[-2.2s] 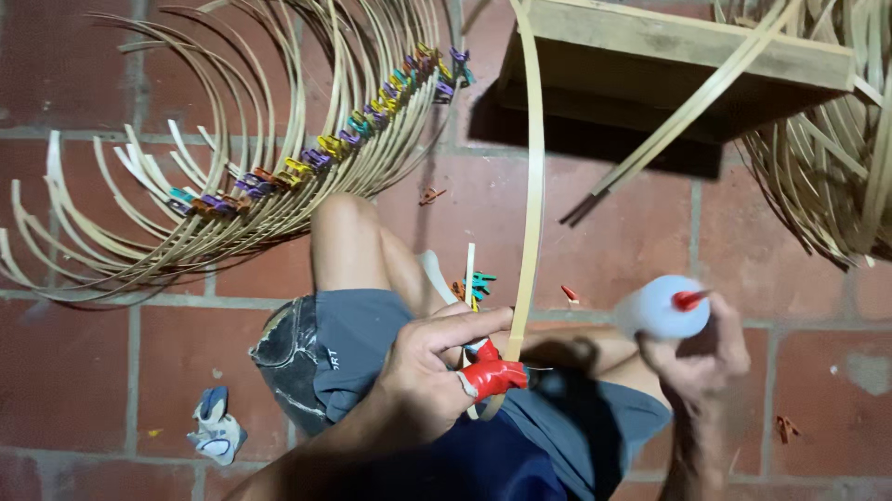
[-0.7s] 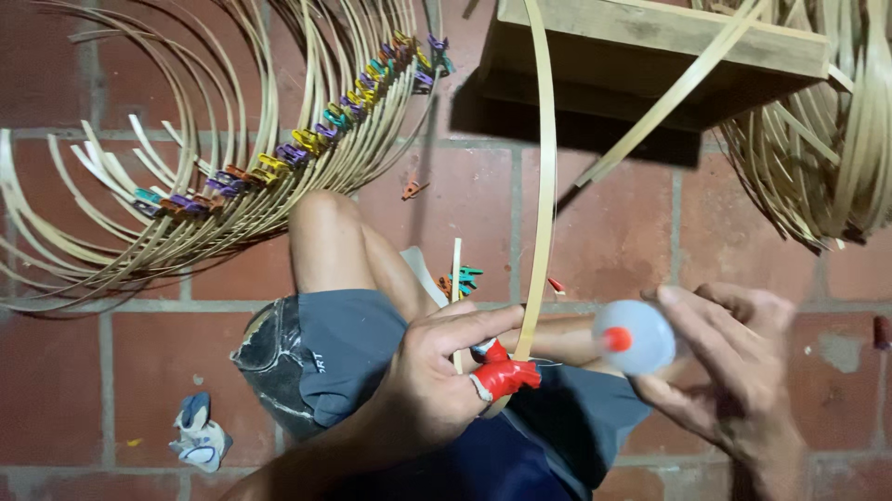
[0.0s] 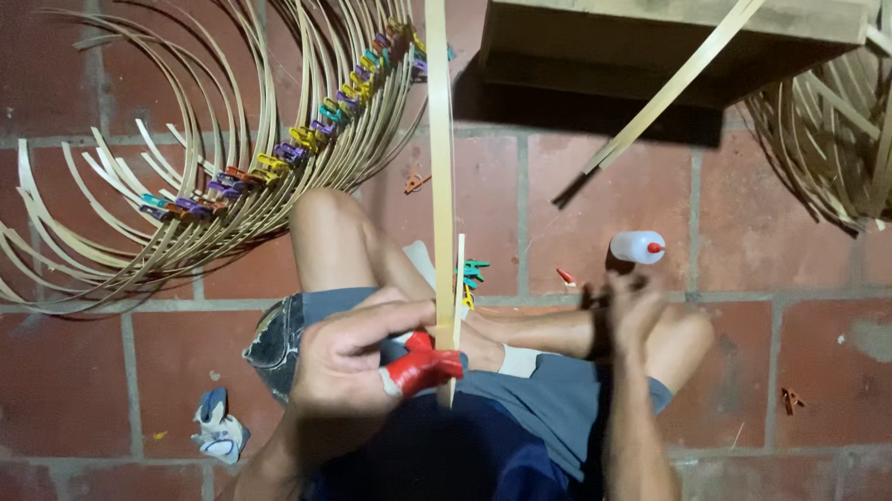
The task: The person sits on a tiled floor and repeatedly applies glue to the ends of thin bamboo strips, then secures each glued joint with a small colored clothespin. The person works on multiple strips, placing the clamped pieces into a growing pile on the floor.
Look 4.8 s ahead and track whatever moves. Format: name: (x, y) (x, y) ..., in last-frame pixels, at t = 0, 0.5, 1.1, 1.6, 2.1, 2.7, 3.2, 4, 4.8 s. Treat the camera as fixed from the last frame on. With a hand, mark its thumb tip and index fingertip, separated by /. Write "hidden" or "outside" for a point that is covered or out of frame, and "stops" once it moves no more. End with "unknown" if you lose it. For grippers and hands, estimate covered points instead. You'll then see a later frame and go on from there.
joined curved bamboo strip: (443, 195) (495, 204) (580, 202) (451, 190) (521, 164) (586, 165) (473, 153) (108, 119) hidden
thin curved bamboo strip: (676, 86) (676, 86) (676, 86) (676, 86) (676, 86) (676, 86) (676, 86) hidden (771, 76)
thin curved bamboo strip: (672, 84) (672, 84) (672, 84) (672, 84) (672, 84) (672, 84) (672, 84) hidden (760, 72)
green clothespin: (475, 269) (506, 276) (510, 474) hidden hidden (471, 450) (346, 431) (47, 193) (196, 253)
teal clothespin: (471, 280) (471, 280) (471, 280) hidden hidden (412, 346) (308, 380) (37, 193) (181, 254)
left hand: (456, 377)/(450, 315) (469, 392)/(466, 333) (502, 406)/(520, 362) (434, 361)/(442, 304) (451, 374)/(455, 317) (488, 416)/(486, 388) (415, 402)/(430, 380) (97, 199)/(105, 206) (204, 247)/(192, 226)
right hand: (608, 272)/(626, 266) (506, 275)/(509, 267) (567, 402)/(551, 356) (538, 267)/(531, 278) (504, 271)/(501, 283) (441, 360)/(390, 285) (385, 341)/(309, 259) (597, 295)/(593, 287) (698, 163)/(693, 162)

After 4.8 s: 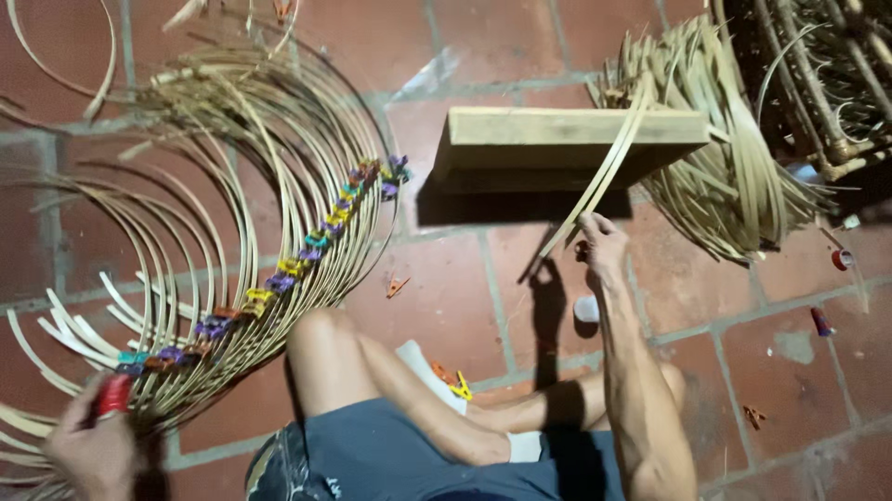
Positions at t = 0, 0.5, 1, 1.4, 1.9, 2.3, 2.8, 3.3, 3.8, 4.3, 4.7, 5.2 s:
white glue bottle with red nozzle: (587, 309) (587, 309) (587, 309) (587, 309) (587, 309) (587, 309) (587, 309) (587, 309) (587, 309) (609, 309) (647, 429) (640, 431)
thin curved bamboo strip: (617, 153) (592, 136) (538, 152) (734, 250) (737, 292) (813, 306) (862, 302) (597, 350) (528, 342) (519, 328) (532, 329) (513, 325)
thin curved bamboo strip: (609, 150) (528, 219) (507, 263) (592, 348) (620, 441) (672, 465) outside outside outside outside outside outside
left hand: (125, 394)/(109, 374) (462, 215)/(471, 207) (462, 71)/(478, 60) (499, 369)/(526, 320) (548, 441)/(558, 392) (572, 454)/(593, 409) (604, 469)/(640, 429) (567, 496)/(552, 439) (506, 495)/(495, 438) (532, 490)/(507, 422) (542, 486)/(520, 416) (541, 484)/(517, 415)
right hand: (586, 219)/(583, 218) (543, 383)/(534, 381) (545, 406)/(539, 405) (659, 294)/(641, 279) (653, 320)/(619, 318) (671, 376)/(645, 350) (656, 407)/(654, 376) (575, 454)/(561, 420) (589, 333)/(614, 322) (592, 320)/(616, 294) (630, 461)/(648, 390) (624, 465)/(617, 400)

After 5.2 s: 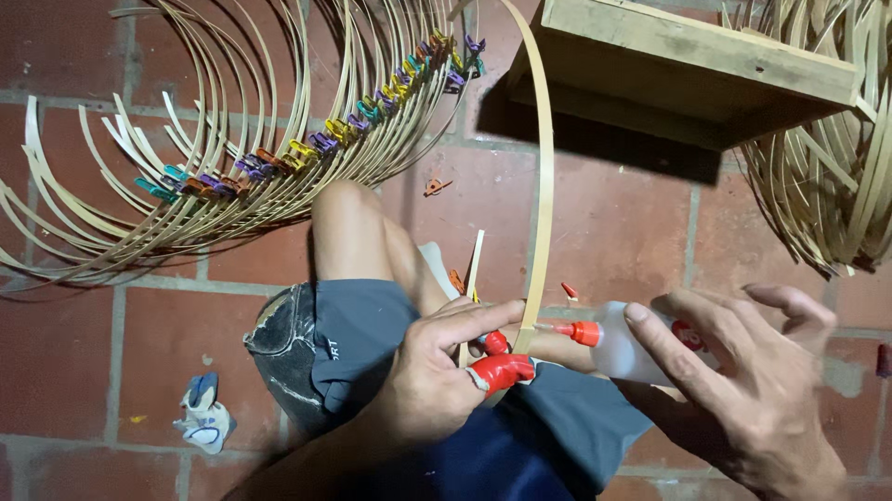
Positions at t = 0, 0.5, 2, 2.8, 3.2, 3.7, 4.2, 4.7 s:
white glue bottle with red nozzle: (641, 345) (655, 357) (649, 288) stops
thin curved bamboo strip: (545, 174) (550, 171) (489, 187) (619, 200) (606, 199) (620, 168) (519, 169) (598, 146)
thin curved bamboo strip: (495, 395) (496, 397) (460, 394) (490, 310) (486, 308) (503, 287) (494, 280) (484, 273)
yellow clothespin: hidden hidden (480, 306) (552, 382) (549, 383) (561, 363) (516, 324) (555, 326)
left hand: (522, 371)/(521, 307) (526, 372)/(527, 307) (451, 370)/(464, 319) (517, 407)/(529, 362) (513, 409)/(527, 361) (520, 386)/(532, 339) (463, 366)/(479, 314) (510, 345)/(521, 303)
right hand: (613, 381)/(628, 309) (634, 384)/(627, 330) (487, 321)/(485, 315) (579, 404)/(573, 382) (592, 388)/(583, 360) (471, 303)/(468, 301) (499, 282)/(502, 278) (516, 294)/(508, 290)

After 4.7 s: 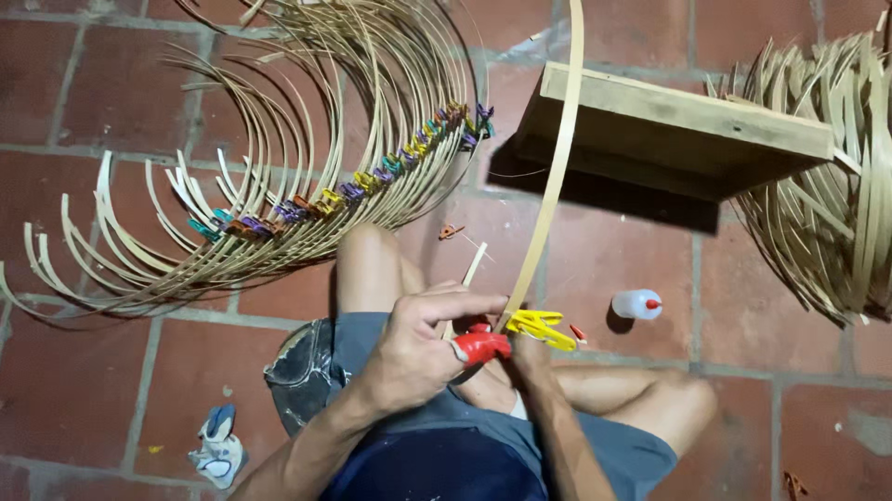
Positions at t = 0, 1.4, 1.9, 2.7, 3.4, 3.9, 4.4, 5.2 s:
thin curved bamboo strip: (559, 160) (630, 149) (583, 149) (32, 100) hidden hidden hidden hidden
thin curved bamboo strip: (468, 276) (449, 270) (424, 276) outside hidden hidden hidden hidden
yellow clothespin: (541, 328) (553, 358) (519, 351) (78, 163) hidden hidden hidden hidden
orange clothespin: hidden (534, 273) (462, 317) (11, 183) (134, 227) (186, 245) stops
left hand: (494, 339)/(503, 301) (508, 366)/(510, 356) (475, 357)/(480, 344) (44, 188)/(45, 184) (191, 278)/(204, 252) (208, 274)/(200, 260) (468, 300)/(469, 291) (477, 234)/(473, 207)
right hand: (513, 312)/(505, 308) (539, 282)/(514, 262) (478, 318)/(446, 257) (572, 320)/(571, 310) (497, 340)/(503, 342) (496, 296)/(493, 292) (485, 155)/(495, 116) (439, 161)/(432, 126)

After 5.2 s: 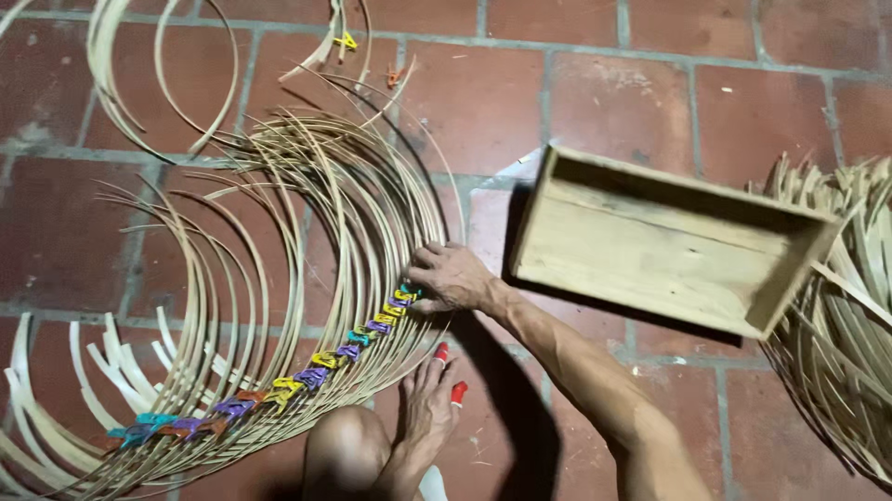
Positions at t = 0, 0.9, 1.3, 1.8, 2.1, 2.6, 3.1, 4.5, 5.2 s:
yellow clothespin: hidden (498, 285) (494, 364) (498, 367) (498, 367) (498, 367) (498, 367) hidden hidden
teal clothespin: hidden (465, 260) (465, 260) (465, 260) (448, 288) (444, 282) (451, 313) (483, 407) (483, 407)
bundle of curved bamboo strips: hidden hidden hidden (434, 227) (434, 227) (427, 259) (436, 278) (447, 326) outside
left hand: (462, 388)/(455, 357) (455, 366)/(447, 346) (457, 361)/(451, 342) (384, 396)/(377, 374) (373, 394)/(355, 365) (389, 380)/(383, 348) (392, 391)/(400, 351) (457, 352)/(458, 344) unknown
right hand: (415, 315)/(407, 272) (511, 254)/(509, 268) (501, 337)/(511, 337) (485, 266)/(484, 236) (440, 305)/(435, 271) (428, 304)/(419, 282) (443, 333)/(432, 313) (474, 361)/(485, 333) outside

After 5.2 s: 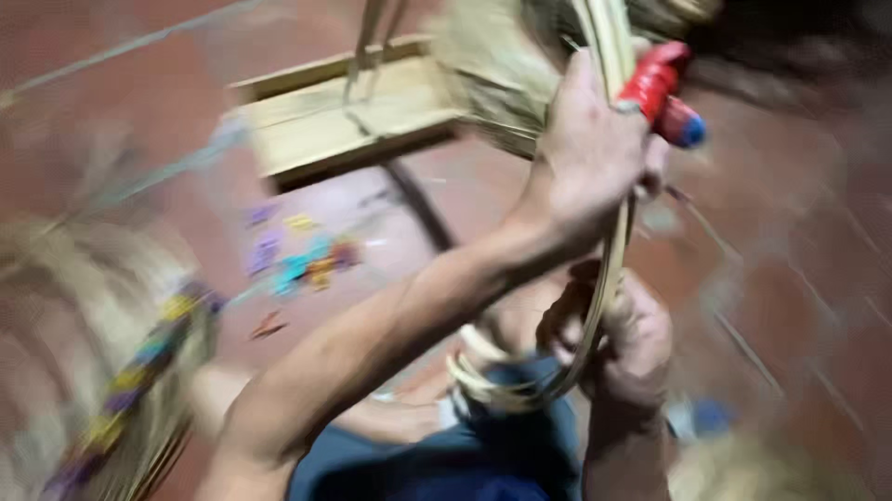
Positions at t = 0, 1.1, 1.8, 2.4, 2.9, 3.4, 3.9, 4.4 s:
yellow clothespin: hidden hidden hidden hidden (195, 310) (173, 290) (333, 246) hidden
left hand: (663, 75)/(651, 55) (220, 336)/(225, 333) (232, 385)/(199, 376) (240, 369)/(205, 360) (293, 323)/(259, 314) (290, 327)/(262, 319) (285, 320)/(261, 318) (304, 340)/(286, 337)
right hand: (622, 302)/(576, 277) (579, 338)/(584, 335) (241, 330)/(242, 335) (245, 301)/(183, 258) (208, 311)/(220, 292) (180, 281)/(181, 274) (337, 247)/(347, 235) (175, 405)/(94, 368)

